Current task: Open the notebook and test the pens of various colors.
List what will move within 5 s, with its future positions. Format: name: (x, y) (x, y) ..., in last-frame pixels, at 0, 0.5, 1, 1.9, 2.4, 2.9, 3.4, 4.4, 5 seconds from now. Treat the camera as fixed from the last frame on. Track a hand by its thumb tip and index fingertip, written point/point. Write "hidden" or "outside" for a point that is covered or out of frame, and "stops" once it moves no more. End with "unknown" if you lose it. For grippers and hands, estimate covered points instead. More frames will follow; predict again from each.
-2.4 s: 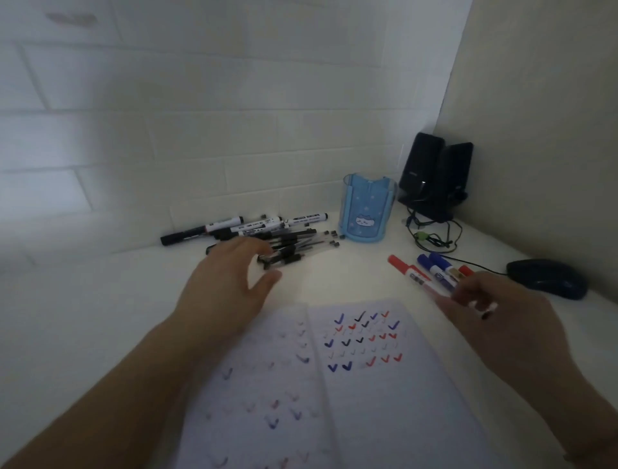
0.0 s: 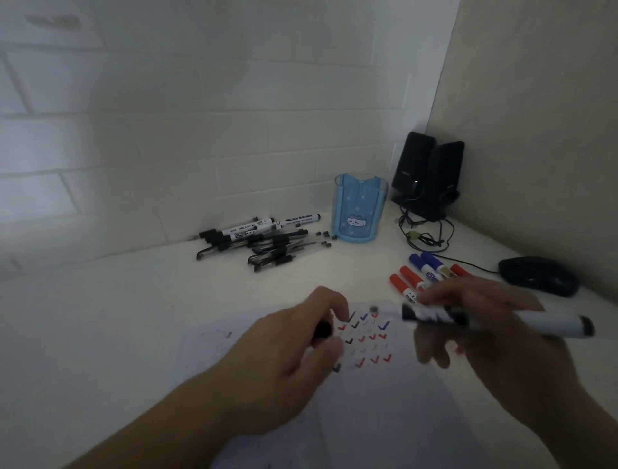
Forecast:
black and white marker with black cap: (492, 320) (466, 314) (462, 317) (432, 333) (433, 342) (363, 297) (548, 360) hidden hidden
left hand: (353, 341)/(354, 325) (354, 356)/(352, 330) (349, 351)/(356, 328) (350, 340)/(359, 323) (344, 339)/(359, 328) (321, 316)/(332, 306) (386, 339)/(387, 293) outside (250, 253)/(239, 236)
right hand: (477, 305)/(424, 307) (412, 315)/(435, 331) (413, 321)/(433, 331) (415, 331)/(404, 329) (407, 331)/(406, 336) (416, 307)/(408, 296) outside outside (399, 286)/(396, 277)

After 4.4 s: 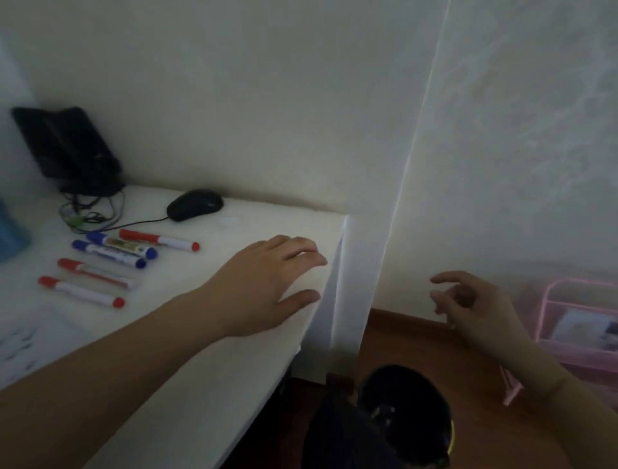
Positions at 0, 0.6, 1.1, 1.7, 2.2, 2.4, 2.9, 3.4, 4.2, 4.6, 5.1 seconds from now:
white marker with bold lettering and black cap: outside outside outside outside outside outside outside (24, 295) outside outside outside
left hand: (318, 291)/(323, 259) outside outside outside outside outside outside outside outside outside outside
right hand: (433, 294)/(431, 283) outside outside outside outside outside outside (28, 326)/(45, 321) outside outside outside

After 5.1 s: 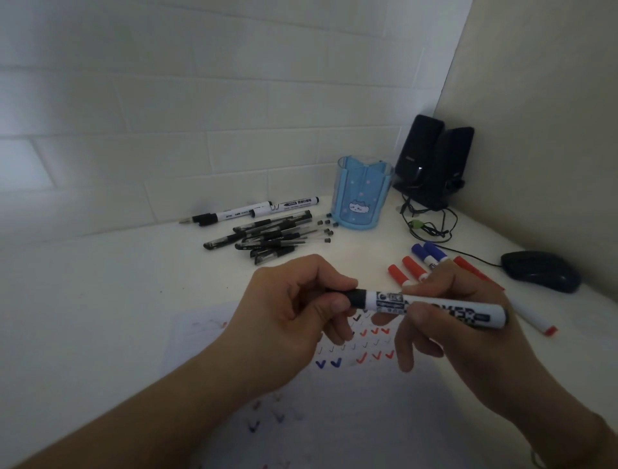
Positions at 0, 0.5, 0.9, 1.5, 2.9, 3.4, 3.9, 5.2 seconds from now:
white marker with bold lettering and black cap: (420, 307) (397, 301) outside hidden hidden hidden hidden hidden
white marker with square print and black cap: (235, 213) (235, 213) (235, 213) hidden (236, 216) (420, 298) (413, 368) (468, 291)
left hand: (342, 294)/(356, 289) (343, 317)/(354, 309) (470, 396)/(446, 334) unknown
right hand: (419, 305)/(411, 308) (435, 289)/(425, 280) outside unknown

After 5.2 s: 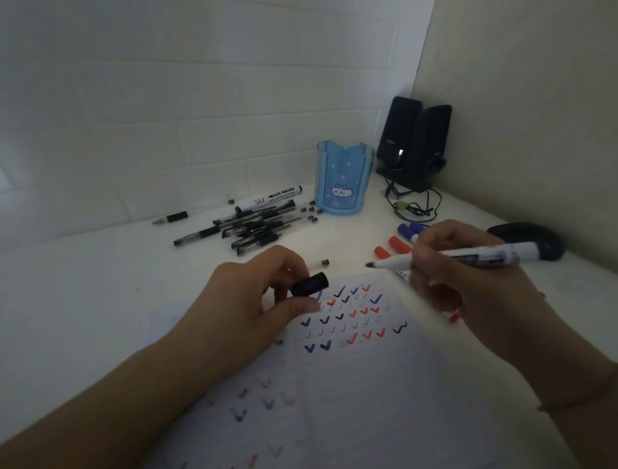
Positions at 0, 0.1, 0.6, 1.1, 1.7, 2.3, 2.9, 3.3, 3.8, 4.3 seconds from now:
white marker with square print and black cap: (454, 258) (435, 262) (397, 284) (388, 279) (359, 307) (436, 261) hidden hidden hidden (440, 266)
white marker with white cap: (270, 199) (270, 199) (270, 199) (270, 199) (270, 199) (270, 199) (263, 201) (263, 183) (363, 272) (383, 321)
left hand: (323, 305)/(310, 283) (318, 299)/(310, 281) (325, 299)/(329, 284) (318, 284)/(329, 273) (322, 293)/(324, 267) (259, 267)/(249, 247) (252, 242)/(237, 254) (264, 259)/(255, 261) (319, 287)/(311, 284) (351, 328)/(357, 322)
right hand: (414, 249)/(411, 259) (423, 256)/(399, 262) (407, 285)/(381, 276) (396, 274)/(372, 273) (344, 331)/(335, 296) (426, 254)/(441, 253) (287, 186)/(263, 180) (275, 188)/(279, 182) (368, 269)/(369, 268) (322, 330)/(350, 318)

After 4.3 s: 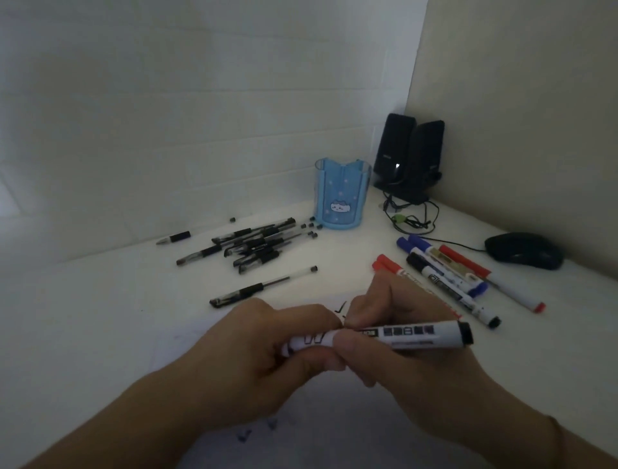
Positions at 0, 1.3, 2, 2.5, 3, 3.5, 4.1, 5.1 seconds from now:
white marker with white cap: (381, 337) (398, 321) (376, 304) (379, 308) (441, 237) (426, 277) (413, 269) (413, 269)
clear gel pen with black grip: (265, 286) (265, 286) (265, 286) (265, 286) (265, 286) (265, 286) (249, 276) (214, 279)
left hand: (350, 345)/(357, 340) (318, 317)/(320, 306) (319, 312)/(326, 296) (317, 309)/(326, 303) (269, 286)/(262, 263) (248, 282)/(242, 284) (256, 277)/(255, 266) (229, 279)/(215, 258)
right hand: (321, 349)/(348, 336) (329, 332)/(357, 341) (361, 307)/(344, 299) (342, 300)/(340, 306) (441, 233)/(426, 204) (425, 284)/(437, 282) (411, 274)/(417, 267) (407, 273)/(408, 266)

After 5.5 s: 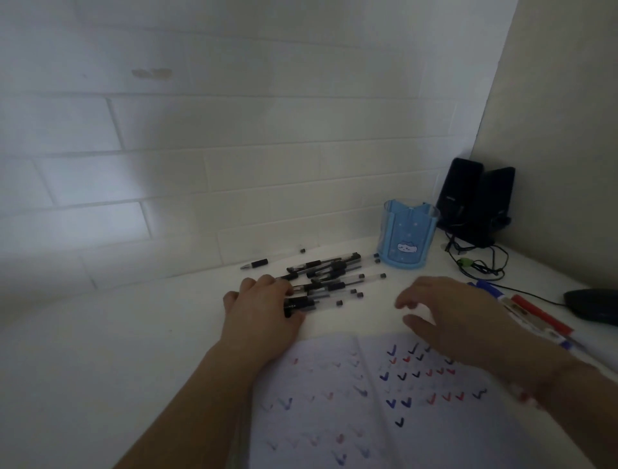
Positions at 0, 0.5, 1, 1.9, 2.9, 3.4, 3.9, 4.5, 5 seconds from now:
clear gel pen with black grip: (343, 284) (355, 280) (485, 384) (491, 383) (503, 371) (484, 371) (560, 299) hidden hidden
left hand: (303, 304)/(293, 282) (334, 297)/(318, 258) (430, 367)/(426, 365) (405, 379)/(403, 351) (400, 350)/(406, 335) (401, 345)/(416, 339) (356, 311)/(345, 287) (297, 306)/(296, 293) (296, 303)/(299, 297)
right hand: (399, 308)/(388, 295) (387, 264)/(389, 265) (418, 381)/(437, 378) (414, 380)/(451, 402) (464, 365)/(455, 360) (448, 363)/(457, 376) (530, 332)/(515, 272) (529, 329)/(514, 308) (512, 320)/(507, 304)

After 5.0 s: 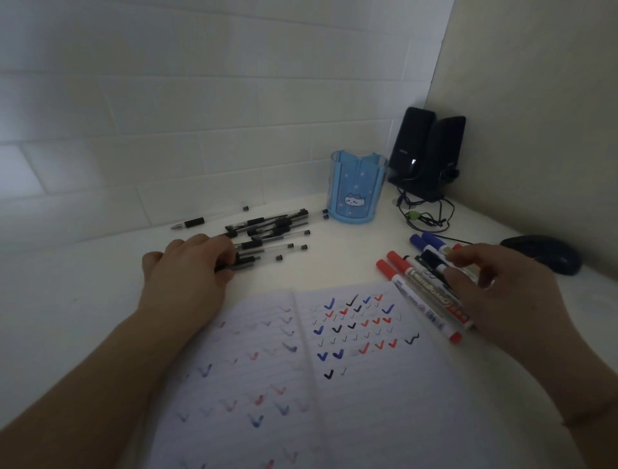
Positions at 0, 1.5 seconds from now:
clear gel pen with black grip: (239, 263) (404, 349)
left hand: (229, 261)/(232, 254) (351, 330)/(354, 327)
right hand: (447, 265)/(445, 250) (361, 341)/(373, 342)

